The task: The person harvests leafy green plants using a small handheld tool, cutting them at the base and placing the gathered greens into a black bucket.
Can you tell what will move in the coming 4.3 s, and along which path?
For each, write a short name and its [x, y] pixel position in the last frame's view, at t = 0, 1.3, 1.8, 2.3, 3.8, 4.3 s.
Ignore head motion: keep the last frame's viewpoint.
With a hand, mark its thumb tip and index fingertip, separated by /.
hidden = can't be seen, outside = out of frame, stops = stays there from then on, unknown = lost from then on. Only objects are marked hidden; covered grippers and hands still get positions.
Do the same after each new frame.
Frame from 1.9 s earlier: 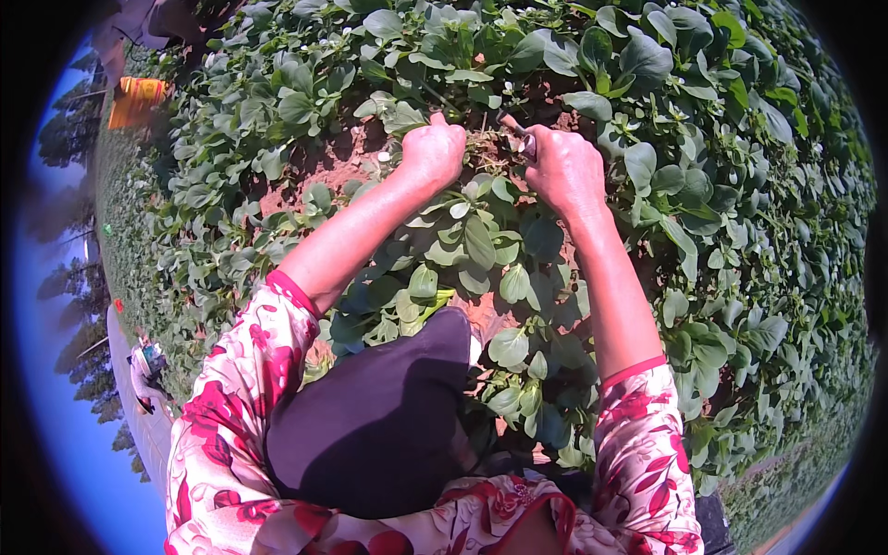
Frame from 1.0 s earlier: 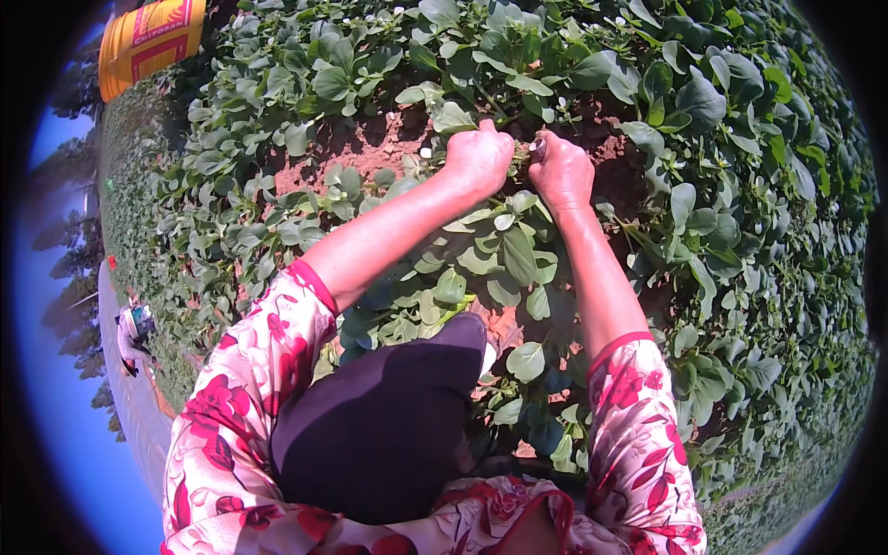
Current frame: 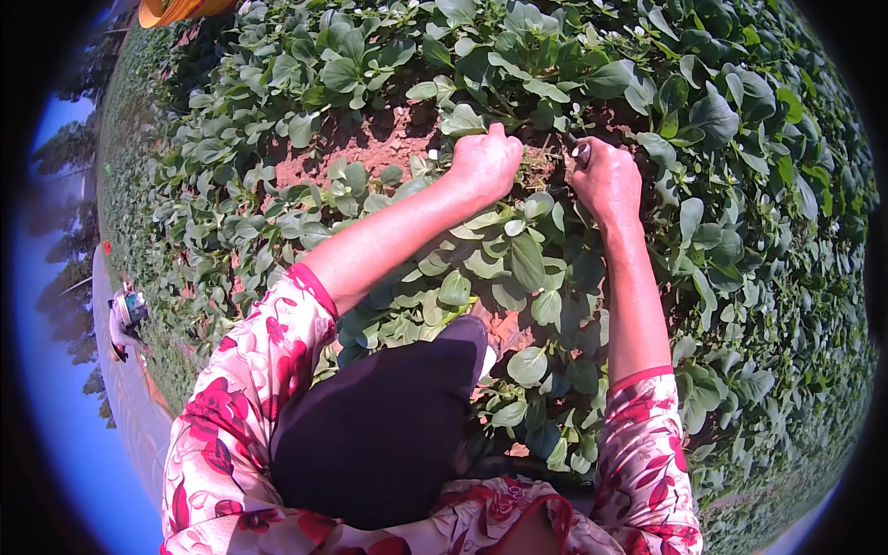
small metal hand hoe: [576, 150] [514, 133] [596, 220] [622, 240] [572, 292] [572, 264]
bunch of leafy green sprigs: [536, 164] [418, 141] [499, 116] [482, 141] [547, 124] [535, 221]
left hand: [502, 165]/[502, 157] [389, 146]/[395, 137] [490, 102]/[502, 98] [454, 132]/[457, 131] [515, 128]/[519, 117] [494, 225]/[499, 218]
right hand: [584, 164]/[580, 147] [556, 174]/[538, 149] [626, 272]/[622, 243] [641, 284]/[643, 260] [573, 330]/[579, 311] [583, 291]/[583, 270]

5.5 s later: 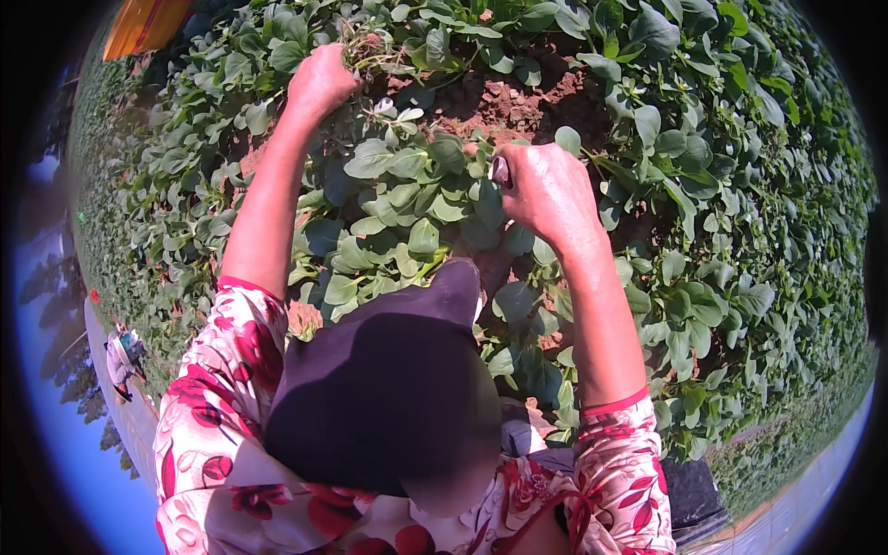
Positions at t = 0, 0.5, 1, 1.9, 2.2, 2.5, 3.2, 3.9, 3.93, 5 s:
small metal hand hoe: [497, 166] [524, 170] [517, 181] [529, 209] [529, 206] [523, 212] [524, 192] [501, 213] [502, 213] [482, 213]
bunch of leafy green sprigs: [366, 58] [447, 96] [490, 139] [506, 141] [475, 141] [472, 140] [468, 134] stops
left hand: [354, 73]/[346, 59] [429, 109]/[439, 92] [468, 157]/[459, 134] [489, 177]/[467, 143] [446, 163]/[446, 135] [446, 161]/[444, 134] [438, 161]/[441, 125] stops
right hand: [520, 187]/[518, 175] [551, 210]/[541, 188] [527, 197]/[528, 188] [547, 237]/[542, 221] [542, 240]/[544, 230] [532, 254]/[537, 241] [533, 244]/[538, 230] [514, 257]/[518, 235] [514, 257]/[518, 236] [478, 236]/[480, 245]

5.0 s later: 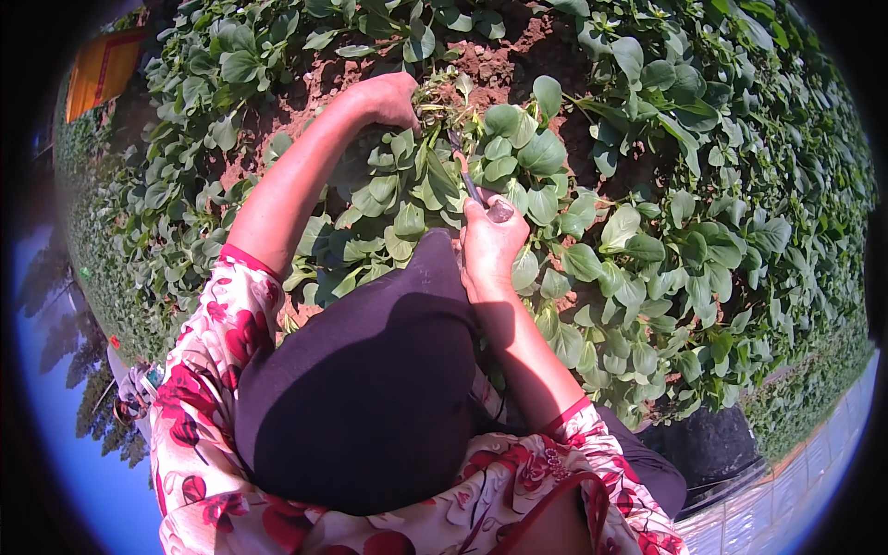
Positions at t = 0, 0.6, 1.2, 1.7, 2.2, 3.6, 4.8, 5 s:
small metal hand hoe: [469, 180] [497, 137] [551, 140] [525, 163] [484, 169] [523, 160] [507, 142] [500, 143]
bunch of leafy green sprigs: [438, 100] [467, 61] [488, 90] [466, 77] [459, 77] stops
left hand: [413, 136]/[411, 102] [456, 86]/[450, 65] [461, 126]/[459, 95] [440, 103]/[441, 82] [440, 105]/[439, 82] [439, 115]/[431, 84] [439, 97]/[424, 96] [450, 103]/[441, 90]
right hand: [469, 206]/[473, 215] [511, 168]/[520, 155] [561, 175]/[573, 162] [550, 196]/[547, 178] [506, 192]/[510, 187] [555, 182]/[550, 166] [539, 179]/[538, 170] [520, 175]/[526, 173]

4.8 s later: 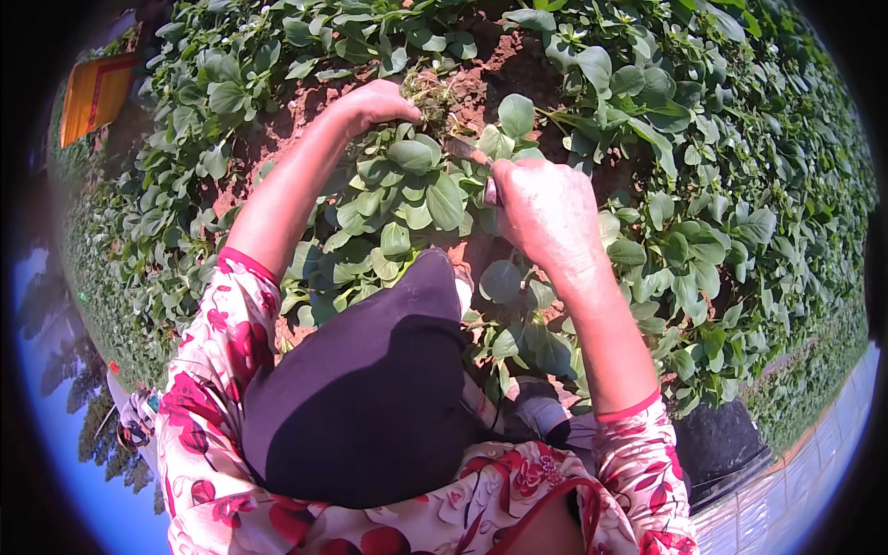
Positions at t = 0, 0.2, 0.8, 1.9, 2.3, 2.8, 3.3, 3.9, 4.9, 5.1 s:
small metal hand hoe: [483, 161] [476, 163] [489, 176] [499, 190] [516, 197] [586, 289] [691, 418] hidden [473, 139] [413, 142]
bunch of leafy green sprigs: [430, 100] [434, 103] [437, 108] [448, 112] [431, 82] [389, 39] hidden [731, 523] hidden hidden
left hand: [418, 120]/[404, 120] [429, 126]/[421, 113] [425, 132]/[416, 99] [424, 128]/[430, 107] [429, 105]/[424, 98] [394, 34]/[409, 23] unknown
right hand: [516, 195]/[515, 186] [497, 193]/[503, 190] [529, 195]/[520, 180] [527, 217]/[521, 204] [551, 230]/[543, 211] [618, 333]/[616, 311] [682, 445]/[687, 435] [698, 448]/[697, 444] [542, 177]/[525, 147] [472, 160]/[449, 136]

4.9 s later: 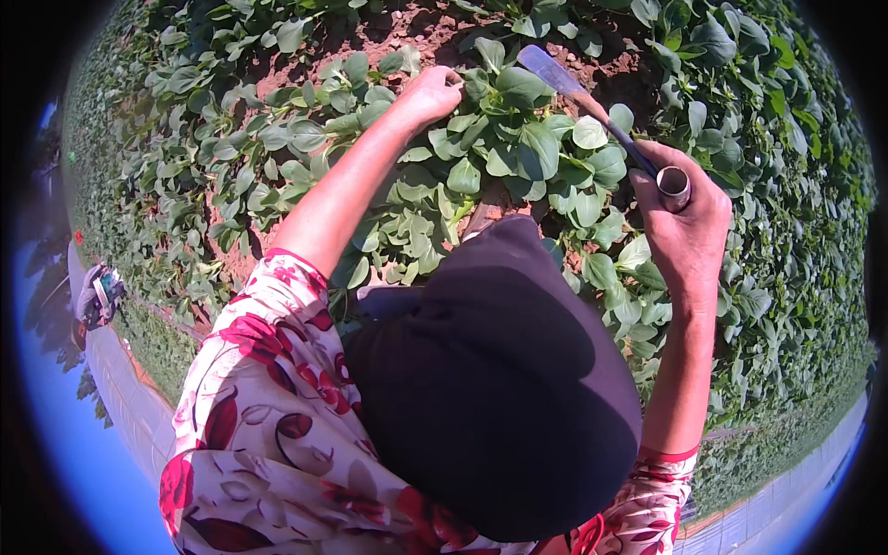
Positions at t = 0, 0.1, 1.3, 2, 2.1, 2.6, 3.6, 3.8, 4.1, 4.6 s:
small metal hand hoe: [605, 122] [551, 97] [522, 101] [518, 112] [567, 103] [706, 179] [688, 191] [686, 189] [688, 190] [706, 174]
left hand: [469, 90]/[463, 85] [502, 145]/[478, 128] [479, 86]/[471, 60] [481, 47]/[471, 48] [491, 24]/[491, 29] [658, 123]/[661, 120] [654, 115]/[665, 113] [648, 124]/[664, 122] [648, 130]/[657, 126] [641, 127]/[643, 119]
right hand: [648, 180]/[644, 150] [600, 138]/[587, 109] [548, 126]/[546, 117] [531, 131]/[537, 121] [579, 155]/[583, 136] [706, 210]/[707, 202] [691, 214]/[689, 206] [688, 214]/[694, 207] [692, 217]/[699, 209] [712, 218]/[716, 204]

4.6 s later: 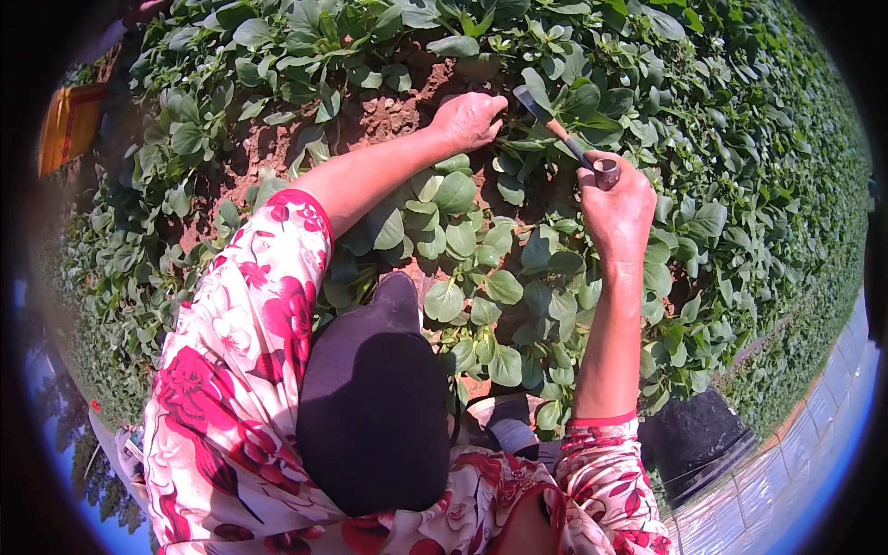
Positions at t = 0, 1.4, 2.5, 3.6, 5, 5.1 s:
small metal hand hoe: [563, 136] [528, 140] [566, 130] [520, 116] [570, 117] [586, 110]
left hand: [496, 121]/[497, 111] [502, 109]/[498, 93] [503, 64]/[496, 51] [510, 43]/[509, 45] [523, 44]/[520, 41] [542, 54]/[540, 51]
right hand: [591, 177]/[592, 158] [533, 159]/[534, 152] [571, 146]/[575, 137] [523, 137]/[527, 134] [569, 118]/[581, 110] [570, 108]/[580, 102]

